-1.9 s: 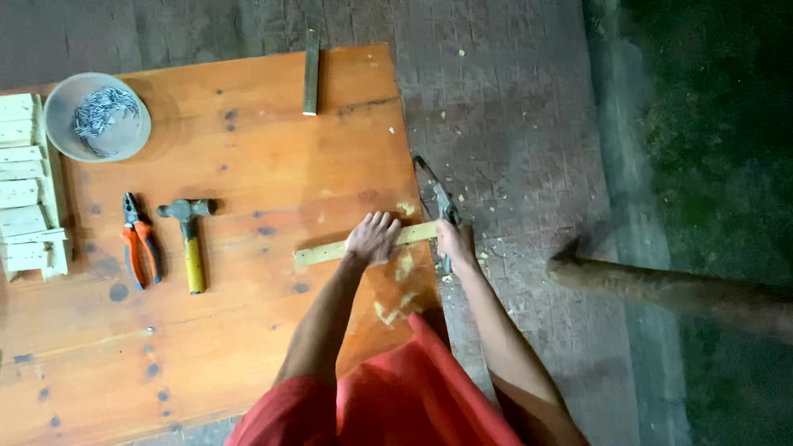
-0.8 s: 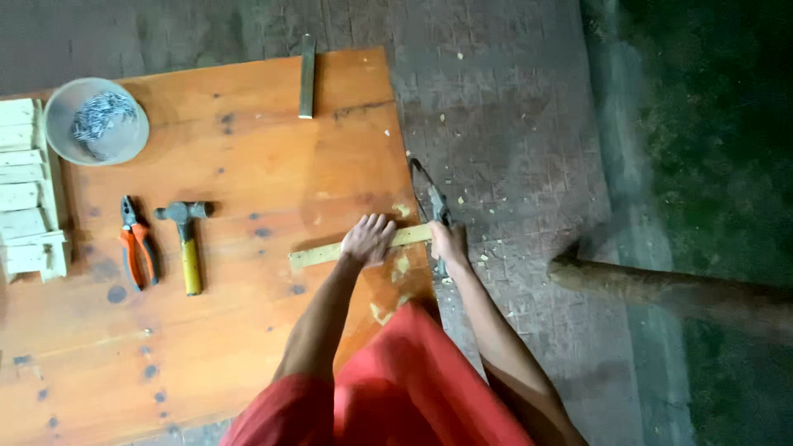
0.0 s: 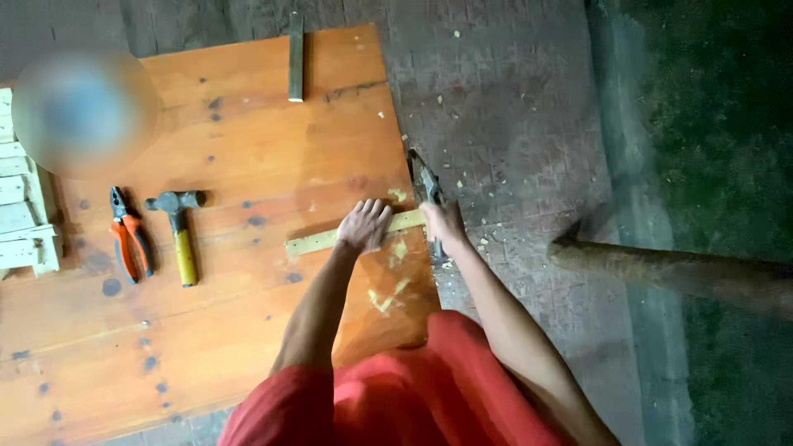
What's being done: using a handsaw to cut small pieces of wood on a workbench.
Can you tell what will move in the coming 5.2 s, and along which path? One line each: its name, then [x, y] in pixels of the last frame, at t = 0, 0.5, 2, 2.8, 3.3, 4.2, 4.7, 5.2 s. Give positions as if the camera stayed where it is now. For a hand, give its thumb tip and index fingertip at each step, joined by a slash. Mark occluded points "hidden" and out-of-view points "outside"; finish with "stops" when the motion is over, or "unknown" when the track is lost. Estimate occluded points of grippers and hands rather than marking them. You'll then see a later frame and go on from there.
hacksaw with grey handle: [430, 190] [447, 203] [469, 229] [472, 215] [438, 188] [471, 247] [445, 206] [440, 189]
right hand: [421, 206]/[423, 221] [441, 223]/[443, 239] [464, 255]/[470, 277] [468, 239]/[475, 261] [437, 209]/[440, 223] [468, 289]/[472, 315] [436, 232]/[440, 259] [435, 210]/[434, 220]

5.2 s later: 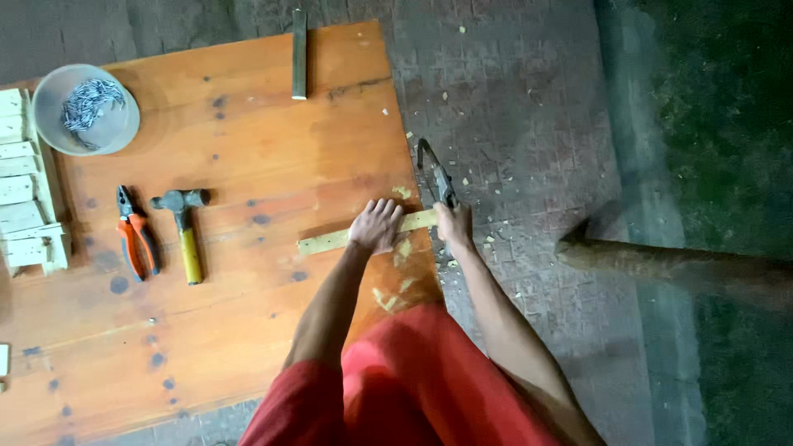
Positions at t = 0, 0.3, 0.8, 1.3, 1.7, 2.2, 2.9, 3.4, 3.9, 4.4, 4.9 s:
hacksaw with grey handle: [442, 185] [467, 225] [462, 209] [446, 191] [482, 247] [440, 187] [471, 230] [440, 188] [477, 244] [443, 183] [468, 230]
right hand: [438, 207]/[437, 217] [462, 260]/[464, 290] [457, 238]/[465, 258] [439, 213]/[442, 231] [474, 287]/[483, 315] [433, 204]/[437, 220] [465, 267]/[473, 289] [432, 202]/[435, 218] [468, 284]/[480, 308] [435, 200]/[438, 224] [458, 267]/[466, 288]

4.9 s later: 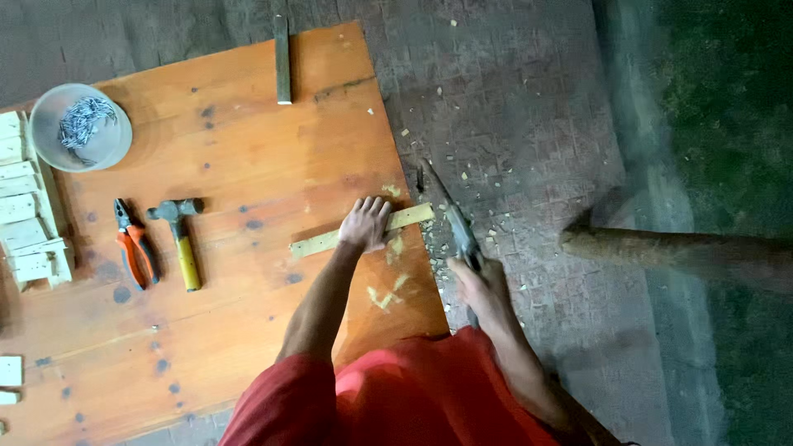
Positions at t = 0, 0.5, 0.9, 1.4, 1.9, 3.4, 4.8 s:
hacksaw with grey handle: [457, 223] [437, 186] [429, 186] [462, 218] [433, 180] [438, 187] [449, 209]
right hand: [449, 261]/[458, 281] [432, 209]/[436, 231] [422, 202]/[434, 212] [454, 247]/[471, 272] [424, 192]/[429, 205] [429, 206]/[432, 221] [437, 242]/[444, 261]

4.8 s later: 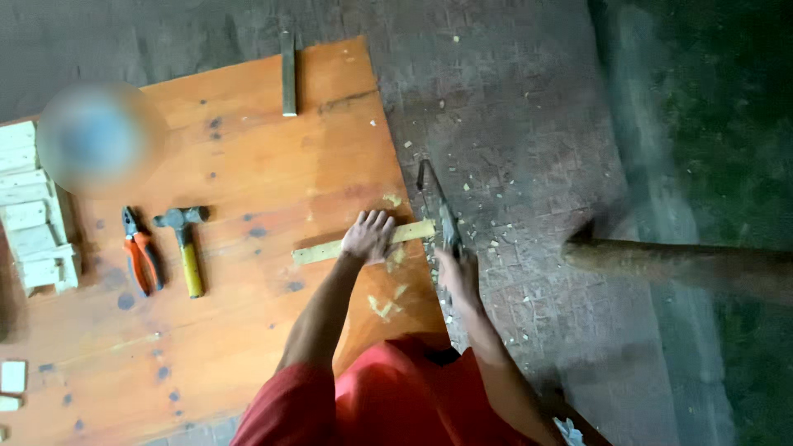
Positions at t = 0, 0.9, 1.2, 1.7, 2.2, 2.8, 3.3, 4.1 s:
hacksaw with grey handle: [446, 219] [440, 212] [432, 186] [456, 236] [453, 221] [441, 208] [447, 214] [464, 247]
left hand: [391, 250]/[388, 227] [391, 238]/[383, 221] [391, 238]/[383, 221] [389, 241]/[382, 221] [390, 241]/[383, 225] [390, 240]/[386, 221] [390, 242]/[384, 223] [403, 239]/[385, 222]
right hand: [434, 251]/[442, 271] [435, 245]/[442, 264] [427, 211]/[432, 229] [453, 278]/[462, 299] [449, 256]/[457, 279] [435, 235]/[447, 252] [440, 243]/[449, 260] [463, 298]/[471, 318]

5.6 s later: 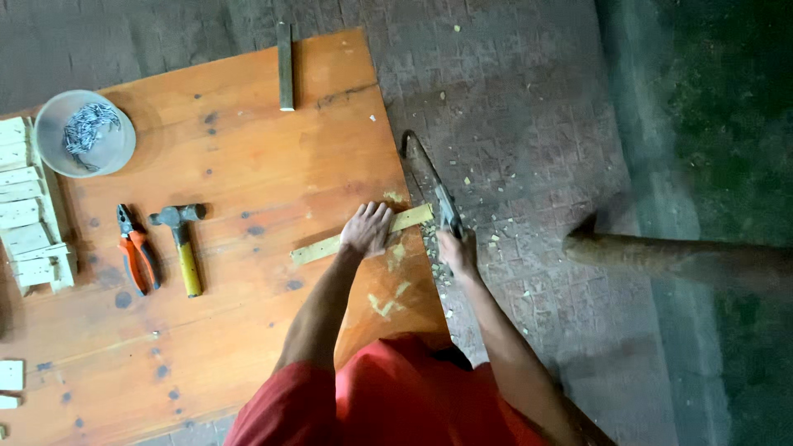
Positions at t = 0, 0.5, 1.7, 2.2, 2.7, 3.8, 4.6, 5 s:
hacksaw with grey handle: [441, 199] [455, 228] [445, 220] [451, 218] [447, 224] [447, 223] [436, 196] [465, 238]
left hand: [390, 239]/[385, 221] [392, 238]/[386, 221] [393, 248]/[388, 228] [395, 246]/[388, 228] [395, 257]/[393, 236] [390, 238]/[393, 219] [395, 243]/[389, 223] [394, 243]/[389, 224]
right hand: [436, 232]/[443, 247] [449, 269]/[456, 285] [439, 258]/[446, 271] [443, 248]/[447, 269] [438, 255]/[441, 264] [443, 257]/[452, 275] [433, 222]/[438, 233] [457, 275]/[467, 293]

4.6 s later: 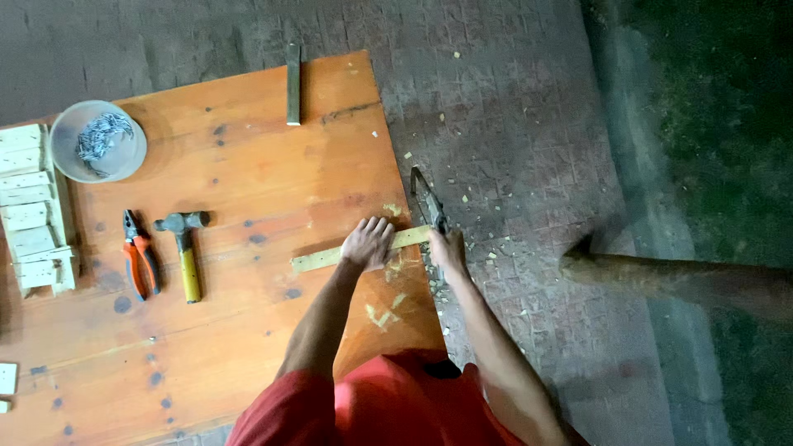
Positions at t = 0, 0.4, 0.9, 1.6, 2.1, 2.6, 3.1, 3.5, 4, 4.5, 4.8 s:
hacksaw with grey handle: [434, 209] [461, 249] [437, 213] [450, 243] [441, 215] [456, 256] [447, 228] [442, 222] [446, 223] [447, 236] [457, 257]
right hand: [430, 235]/[435, 246] [453, 284]/[462, 303] [430, 228]/[435, 244] [444, 280]/[454, 299] [434, 247]/[437, 262] [445, 296]/[459, 321] [437, 257]/[445, 276] [437, 245]/[441, 276] [460, 233]/[447, 269] [457, 253]/[450, 288] [469, 279]/[462, 318]

